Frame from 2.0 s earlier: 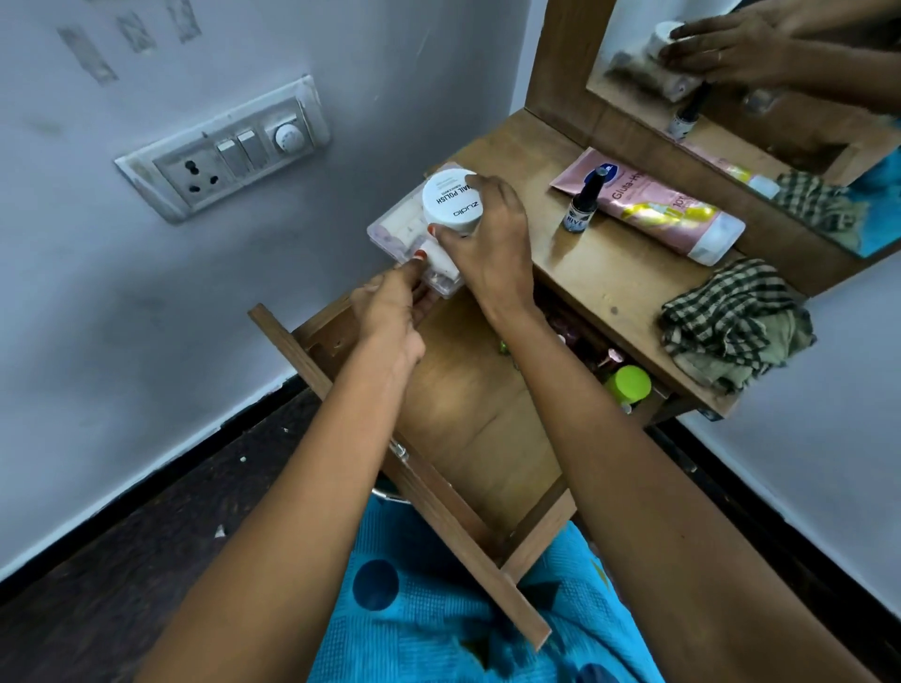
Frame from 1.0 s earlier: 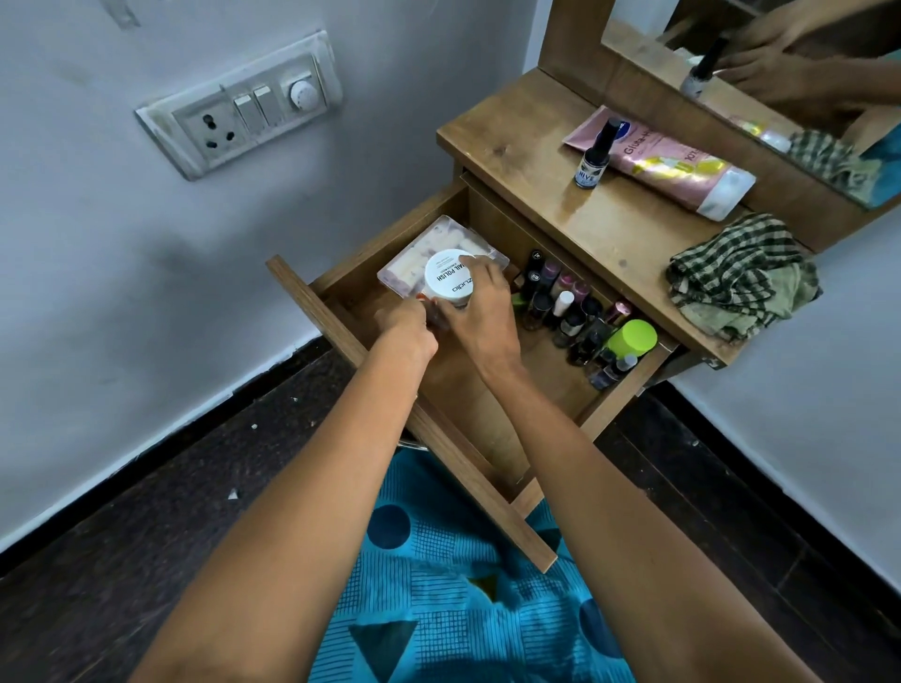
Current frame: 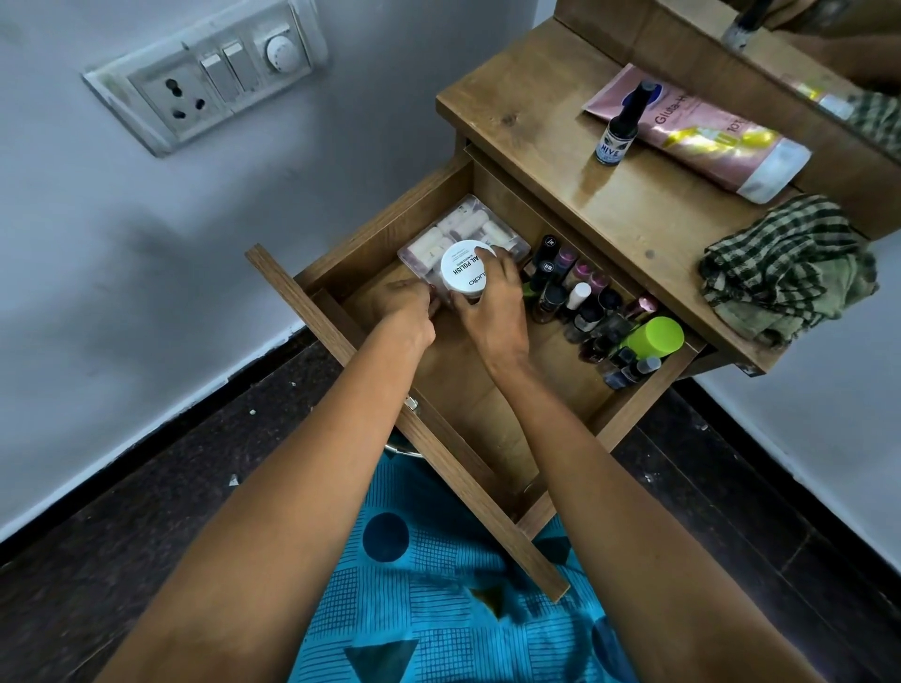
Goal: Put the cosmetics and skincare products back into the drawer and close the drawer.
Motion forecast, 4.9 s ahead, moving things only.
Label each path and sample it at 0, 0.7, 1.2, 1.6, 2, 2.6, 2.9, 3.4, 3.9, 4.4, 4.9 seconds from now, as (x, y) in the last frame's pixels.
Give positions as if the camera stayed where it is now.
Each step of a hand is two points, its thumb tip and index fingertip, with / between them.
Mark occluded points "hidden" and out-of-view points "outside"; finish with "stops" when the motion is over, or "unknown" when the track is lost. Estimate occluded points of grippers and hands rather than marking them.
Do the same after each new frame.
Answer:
round white nail polish remover jar: (466, 268) (470, 219) stops
black-capped nail polish bottle: (621, 128) (621, 128) (621, 128) (621, 128) (621, 128) (620, 132) (614, 137) (537, 202) (512, 259) (513, 271) (510, 275)
left hand: (423, 285)/(426, 274) (458, 225)/(452, 224) (451, 227)/(450, 220) (452, 245)/(454, 227) (503, 234)/(510, 211) (606, 144)/(606, 111) (596, 153)/(607, 120) (529, 221)/(529, 195) (503, 269)/(508, 252) (506, 282)/(508, 269) (502, 287)/(507, 280)
right hand: (452, 292)/(480, 246) (470, 243)/(489, 207) (475, 227)/(486, 215) (489, 240)/(486, 220) (553, 212)/(543, 199) (637, 91)/(639, 71) (636, 97)/(635, 76) (550, 167)/(545, 145) (522, 242)/(517, 225) (526, 252)/(517, 234) (524, 253)/(518, 241)

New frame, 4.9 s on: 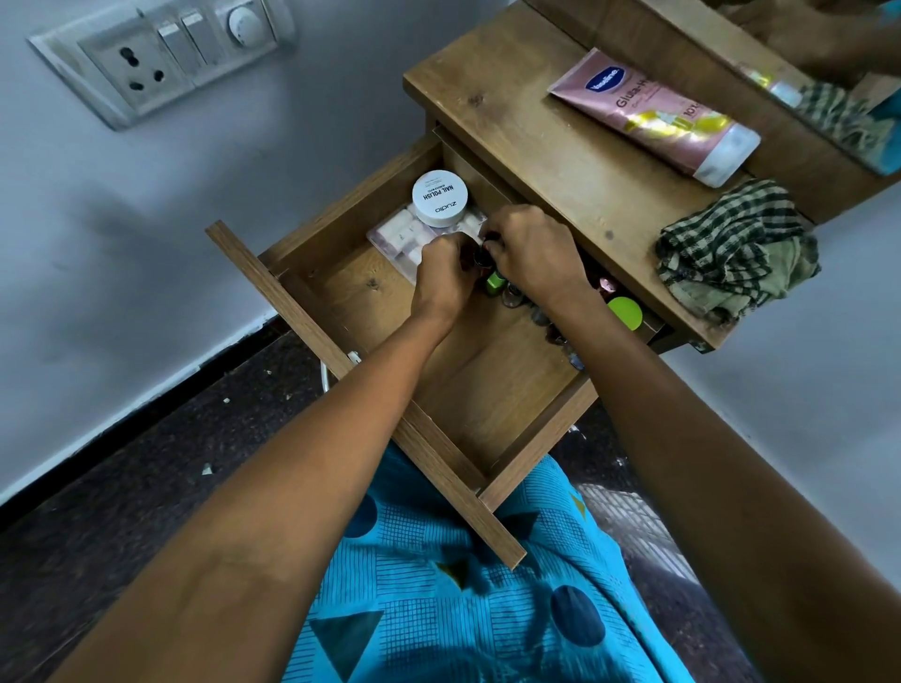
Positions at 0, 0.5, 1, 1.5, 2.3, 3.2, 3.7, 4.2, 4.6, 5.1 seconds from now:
pink Vaseline lotion tube: (657, 118) (657, 118) (643, 107) (660, 114) (546, 170) (441, 368) (437, 399) (437, 416) (397, 550) (397, 550)
left hand: (470, 269)/(476, 262) (454, 250)/(471, 234) (544, 139)/(557, 127) (598, 97)/(578, 104) (471, 144)/(454, 147) (391, 322)/(376, 303) (387, 339)/(372, 322) (387, 303)/(378, 302) (317, 339)/(326, 324) (321, 420)/(341, 383)
right hand: (490, 234)/(485, 223) (501, 217)/(491, 205) (682, 139)/(687, 104) (705, 165)/(736, 106) (600, 236)/(623, 170) (484, 417)/(497, 356) (469, 430)/(487, 385) (470, 432)/(488, 391) (412, 404)/(397, 398) (351, 492)/(358, 424)

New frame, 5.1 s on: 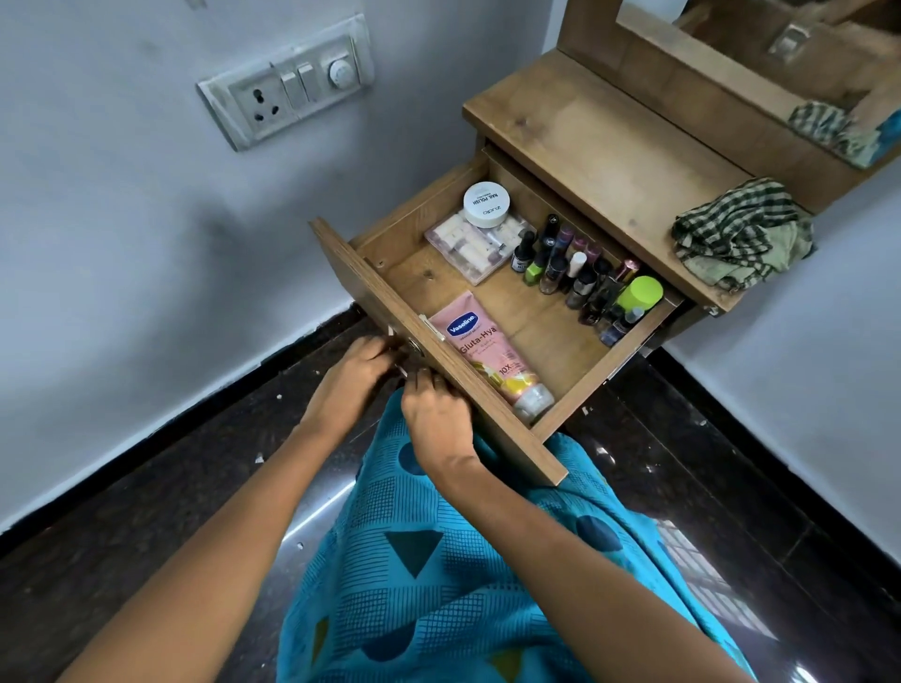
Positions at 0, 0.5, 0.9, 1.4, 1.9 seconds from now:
wooden drawer: (483, 315) (493, 306) (510, 282) (547, 262) (561, 254)
left hand: (387, 378)/(405, 348) (392, 368)/(414, 349) (443, 323)/(458, 307) (490, 278)/(507, 264) (524, 244)/(540, 235)
right hand: (413, 437)/(419, 380) (435, 424)/(436, 400) (466, 397)/(472, 359) (527, 326)/(526, 312) (554, 310)/(555, 288)

